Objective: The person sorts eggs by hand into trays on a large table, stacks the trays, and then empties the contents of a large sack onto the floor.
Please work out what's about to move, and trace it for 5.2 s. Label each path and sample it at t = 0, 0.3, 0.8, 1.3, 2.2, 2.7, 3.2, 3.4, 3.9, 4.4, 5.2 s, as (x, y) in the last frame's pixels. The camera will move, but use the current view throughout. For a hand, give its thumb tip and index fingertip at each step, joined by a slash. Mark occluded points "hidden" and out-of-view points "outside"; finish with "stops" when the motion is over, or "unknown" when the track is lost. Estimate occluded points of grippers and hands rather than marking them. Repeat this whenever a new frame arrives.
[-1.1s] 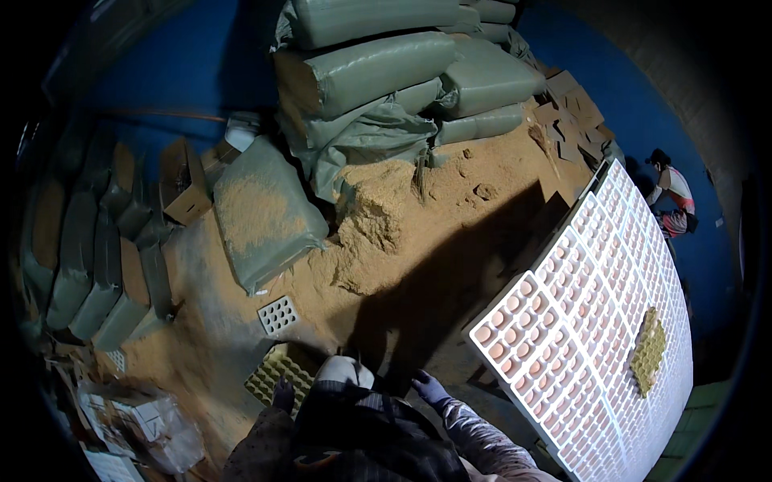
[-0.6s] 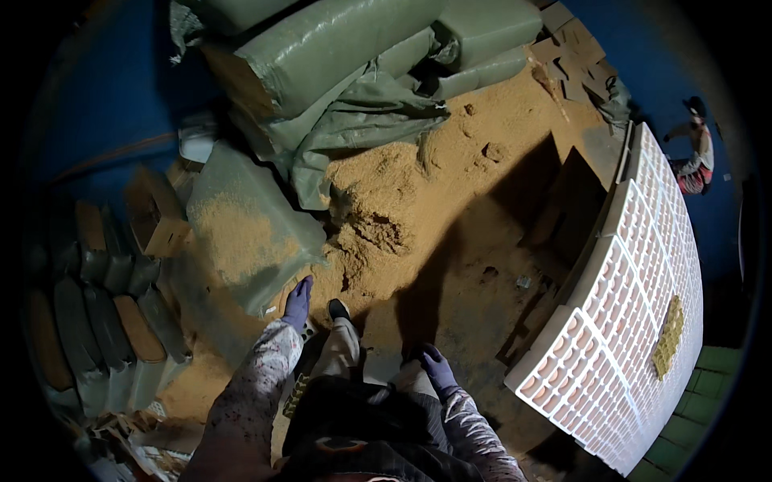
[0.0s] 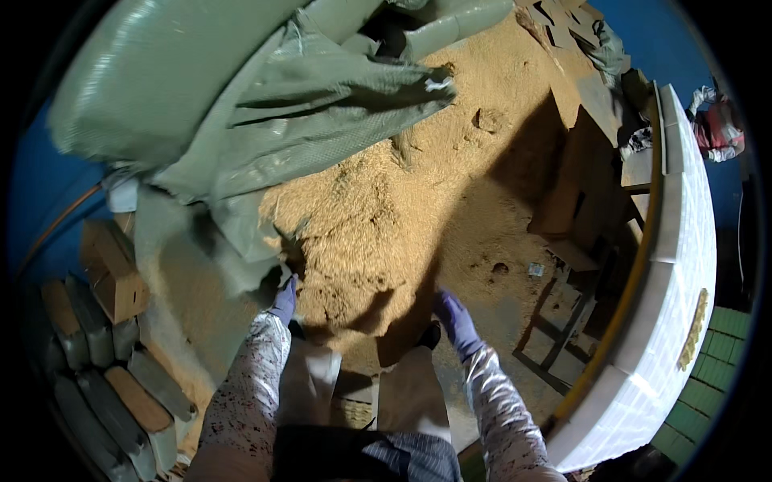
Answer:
clump of rice husks: (352, 255) (360, 245) (360, 255) (355, 260) (411, 220) (643, 225) (688, 320) stops
limp green woven sack: (308, 120) (308, 120) (308, 120) (308, 120) (308, 120) (308, 120) (308, 120) (308, 120) (308, 120) (340, 203) (483, 325)
left hand: (287, 280)/(289, 276) (287, 240)/(290, 237) (290, 247)/(294, 244) (281, 243)/(285, 241) (319, 158)/(332, 153) unknown
right hand: (440, 301)/(436, 288) (420, 202)/(416, 198) (409, 215)/(407, 204) (413, 220)/(404, 222) (476, 243)/(455, 225) (672, 323)/(667, 289) (667, 314)/(663, 278) (590, 320)/(556, 292) (444, 343)/(431, 339) (399, 334)/(393, 320) (669, 329)/(661, 276)

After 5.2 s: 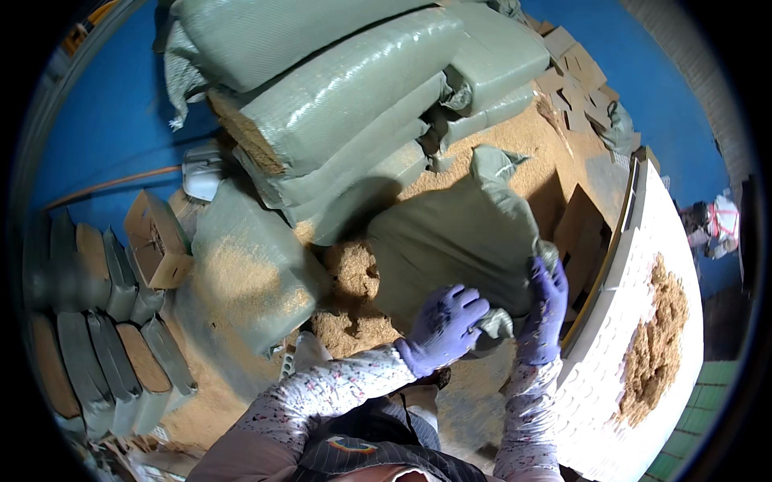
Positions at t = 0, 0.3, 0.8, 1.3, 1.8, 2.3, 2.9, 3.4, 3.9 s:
limp green woven sack: (458, 247) (500, 221) (541, 153) (646, 161) (735, 183) (490, 18) (327, 343) (219, 309) (143, 230)
left hand: (477, 330)/(484, 310) (520, 250)/(531, 214) unknown
right hand: (542, 261)/(538, 243) (600, 178)/(592, 158) unknown

